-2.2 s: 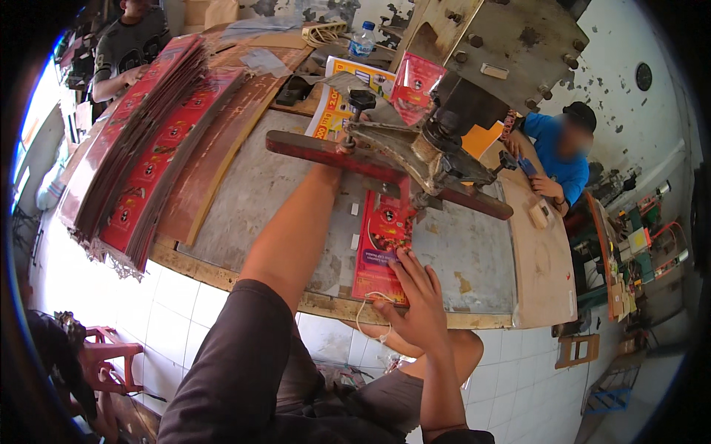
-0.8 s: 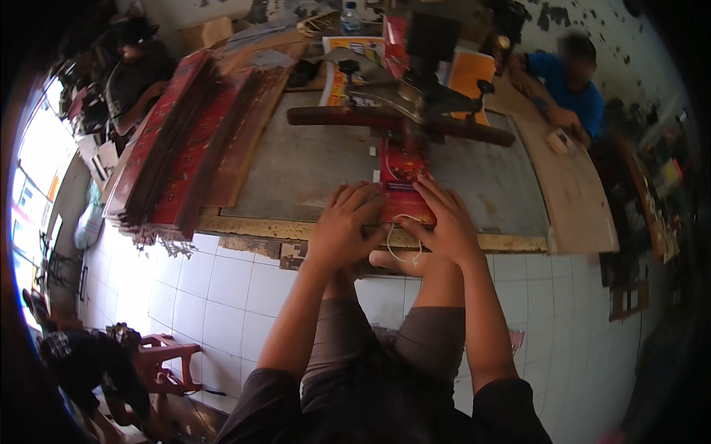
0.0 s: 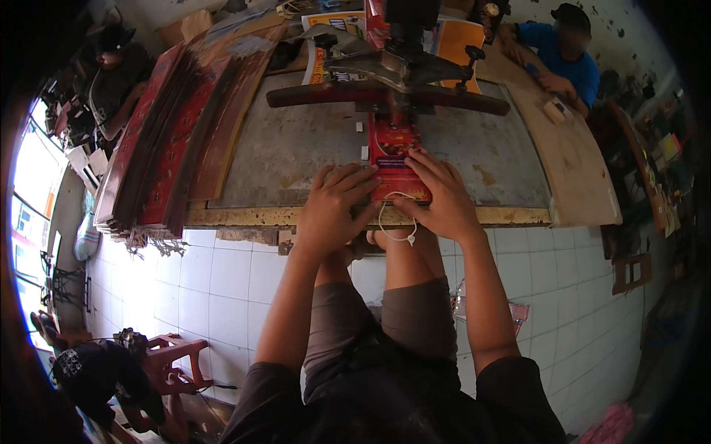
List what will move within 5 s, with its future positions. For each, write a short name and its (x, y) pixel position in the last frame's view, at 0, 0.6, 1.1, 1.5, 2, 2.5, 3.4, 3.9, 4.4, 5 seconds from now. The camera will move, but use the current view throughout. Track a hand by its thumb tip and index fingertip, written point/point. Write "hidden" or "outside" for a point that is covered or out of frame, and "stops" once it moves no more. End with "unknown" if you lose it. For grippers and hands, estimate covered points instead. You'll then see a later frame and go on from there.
left hand: (376, 205)/(377, 180) (378, 205)/(379, 182) (377, 204)/(377, 181) (377, 202)/(377, 181) (377, 205)/(376, 184) (378, 207)/(378, 183) (378, 207)/(379, 183) (377, 206)/(376, 184) (378, 208)/(378, 184) (421, 216)/(414, 181)
right hand: (396, 203)/(413, 161) (398, 202)/(414, 160) (398, 202)/(414, 159) (398, 202)/(414, 159) (398, 205)/(414, 161) (399, 205)/(414, 161) (399, 206)/(415, 162) (398, 207)/(414, 162) (400, 206)/(414, 162) (424, 163)/(423, 147)

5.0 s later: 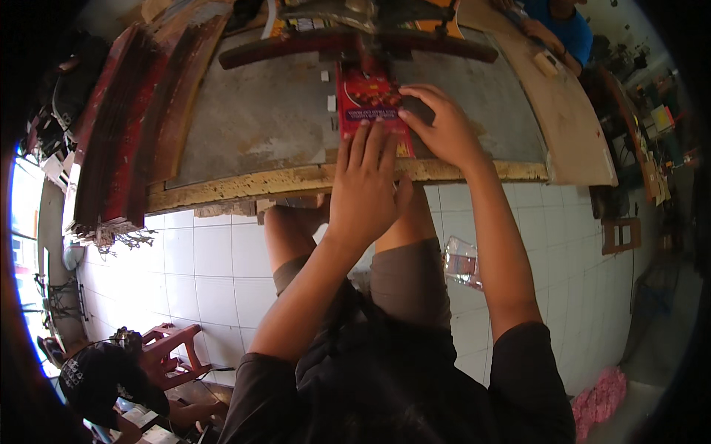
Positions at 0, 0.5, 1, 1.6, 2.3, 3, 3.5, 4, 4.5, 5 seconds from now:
small wooden block: (549, 63) (549, 63) (549, 63) (549, 63) (549, 63) (547, 62) (545, 77) (430, 156) (370, 91) (367, 90)
right hand: (403, 112)/(400, 94) (401, 115)/(398, 95) (401, 117)/(400, 96) (402, 117)/(398, 97) (535, 77)/(550, 62) (539, 75)/(549, 65) (543, 85)/(544, 74) (455, 201)/(452, 172) (380, 125)/(372, 102) (377, 119)/(370, 95)

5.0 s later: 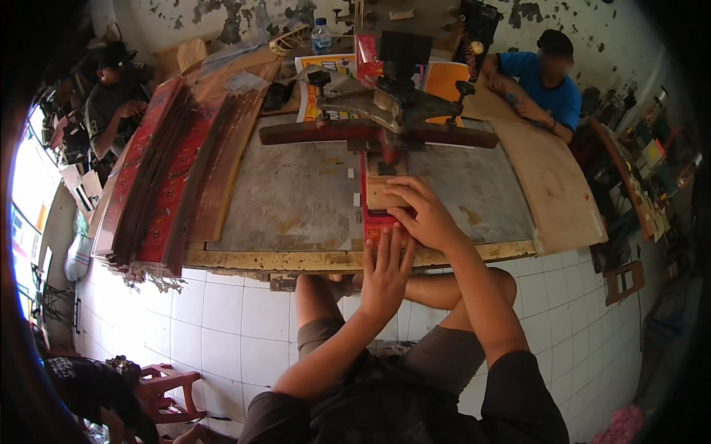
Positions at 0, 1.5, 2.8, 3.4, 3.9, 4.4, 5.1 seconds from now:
small wooden block: (386, 189) (387, 190) (382, 190) (389, 188) (388, 190) (388, 188) (540, 167)
left hand: (402, 267)/(408, 236) (399, 269)/(409, 240) (391, 271)/(401, 240) (405, 271)/(411, 238) (408, 272)/(413, 237) (409, 277)/(410, 243) (289, 275)/(254, 260)
right hand: (393, 212)/(388, 192) (421, 190)/(422, 178) (412, 198)/(409, 176) (402, 209)/(400, 186) (404, 208)/(403, 186) (404, 213)/(404, 191) (540, 177)/(545, 169)

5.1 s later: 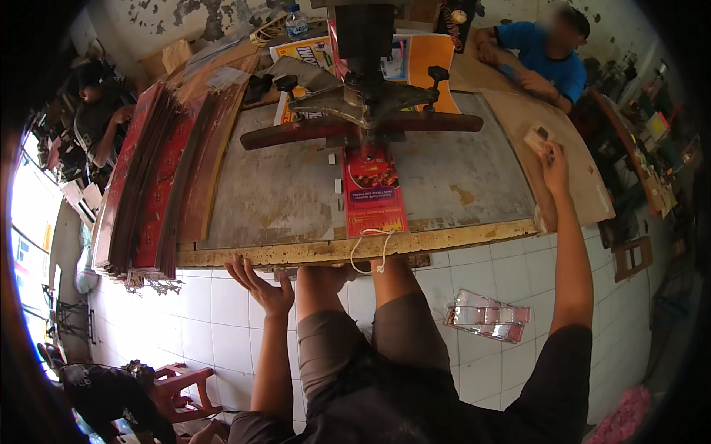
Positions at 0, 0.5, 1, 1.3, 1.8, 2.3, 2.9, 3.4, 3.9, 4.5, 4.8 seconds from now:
small wooden block: (539, 140) (544, 118) (545, 119) (546, 119) (544, 119) (547, 121) (544, 122) stops
right hand: (540, 151)/(544, 142) (543, 135)/(550, 121) (545, 136)/(553, 126) (546, 135)/(554, 125) (546, 136)/(555, 126) (548, 138)/(555, 127) (547, 138)/(555, 129) (547, 138)/(555, 128) (548, 140)/(555, 130) (475, 187)/(478, 178) (377, 237)/(376, 196)

